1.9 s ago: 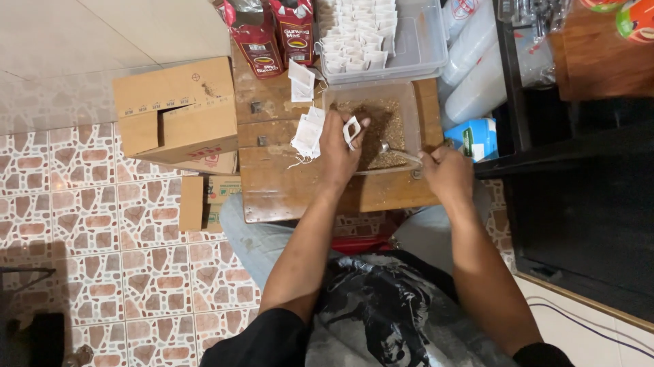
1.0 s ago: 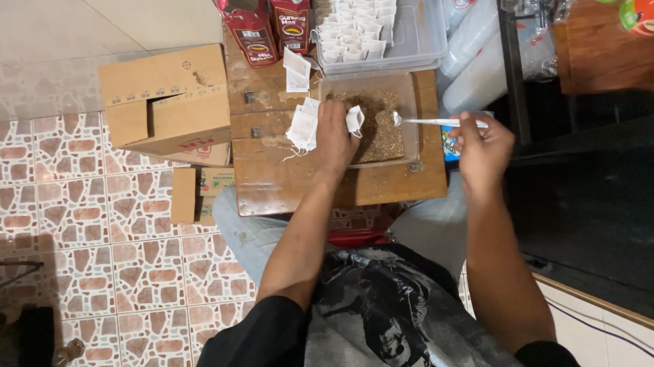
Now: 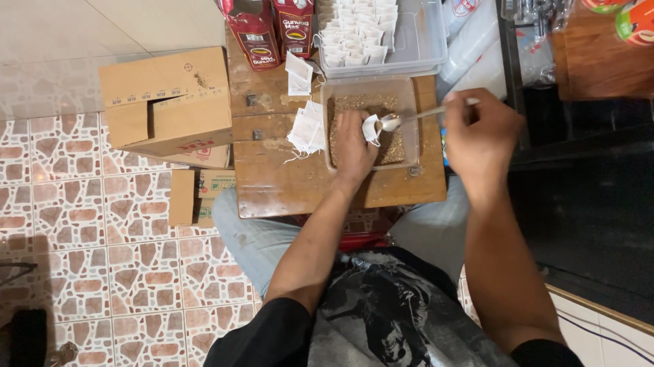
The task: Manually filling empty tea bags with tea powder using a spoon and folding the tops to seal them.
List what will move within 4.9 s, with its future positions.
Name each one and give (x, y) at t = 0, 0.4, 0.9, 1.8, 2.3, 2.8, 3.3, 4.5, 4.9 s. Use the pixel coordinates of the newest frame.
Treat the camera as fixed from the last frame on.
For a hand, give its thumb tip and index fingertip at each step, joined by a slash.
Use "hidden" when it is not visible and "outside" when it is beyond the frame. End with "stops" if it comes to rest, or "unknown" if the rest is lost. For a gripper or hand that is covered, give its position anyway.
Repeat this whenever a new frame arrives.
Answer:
metal spoon: (427, 112) (407, 144) (407, 154) stops
white drawstring tea bag: (371, 128) (362, 120) (386, 118) (389, 119) (395, 119) (395, 121) (387, 126) (401, 119) (400, 116)
left hand: (373, 130)/(370, 124) (377, 122)/(361, 114) (404, 147)/(380, 98) (379, 112)/(381, 113) (390, 113)/(393, 110) (390, 112)/(390, 110) (386, 112)/(390, 112) (392, 110)/(398, 107) (397, 108)/(398, 105)
right hand: (456, 96)/(449, 103) (428, 140)/(429, 141) (398, 120)/(399, 118) (394, 122)/(396, 114) (400, 112)/(399, 109) (399, 114)/(401, 110) (392, 121)/(391, 117) (398, 120)/(403, 109) (406, 109)/(409, 107)

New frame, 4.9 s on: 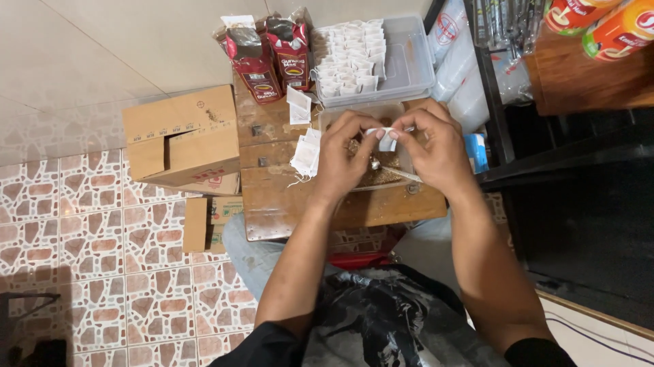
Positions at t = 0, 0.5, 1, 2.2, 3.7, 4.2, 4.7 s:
left hand: (383, 132)/(383, 129) (384, 125)/(383, 125) (395, 135)/(389, 130) (386, 119)/(386, 121) (393, 130)/(390, 131) (392, 127)/(390, 124) (398, 136)/(389, 133)

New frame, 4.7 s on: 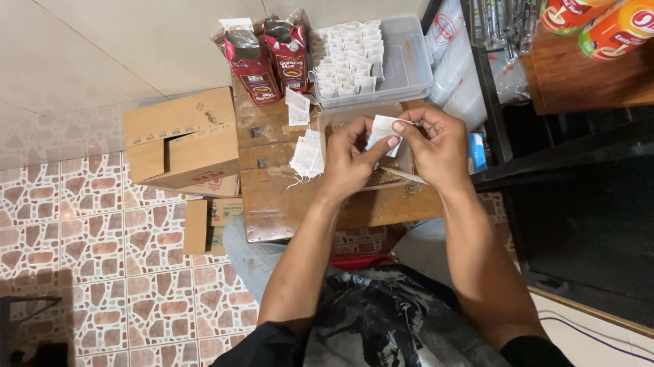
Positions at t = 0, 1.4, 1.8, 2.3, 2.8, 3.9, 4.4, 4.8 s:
left hand: (395, 137)/(386, 133) (396, 127)/(391, 127) (387, 132)/(386, 135) (387, 128)/(386, 129) (397, 139)/(389, 132) (385, 125)/(389, 125) (388, 131)/(392, 129) (384, 125)/(386, 124)
right hand: (396, 123)/(398, 120) (397, 117)/(400, 116) (403, 111)/(406, 109) (397, 117)/(401, 114) (396, 122)/(398, 118) stops

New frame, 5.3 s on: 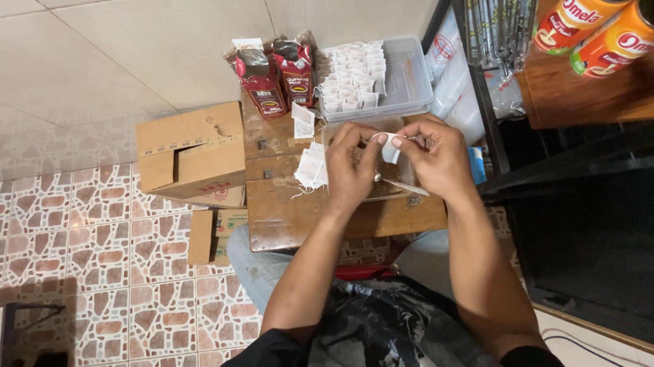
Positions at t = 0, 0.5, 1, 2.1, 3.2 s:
white drawstring tea bag: (390, 147) (382, 138) (379, 143) (387, 147) (377, 83)
left hand: (383, 137)/(383, 140) (391, 162)/(366, 136) (391, 154)/(383, 139) (381, 141)/(375, 143) (343, 166)/(327, 150)
right hand: (395, 140)/(396, 137) (386, 137)/(386, 136) (390, 136)/(392, 129) (384, 151)/(386, 139) (382, 91)/(385, 75)

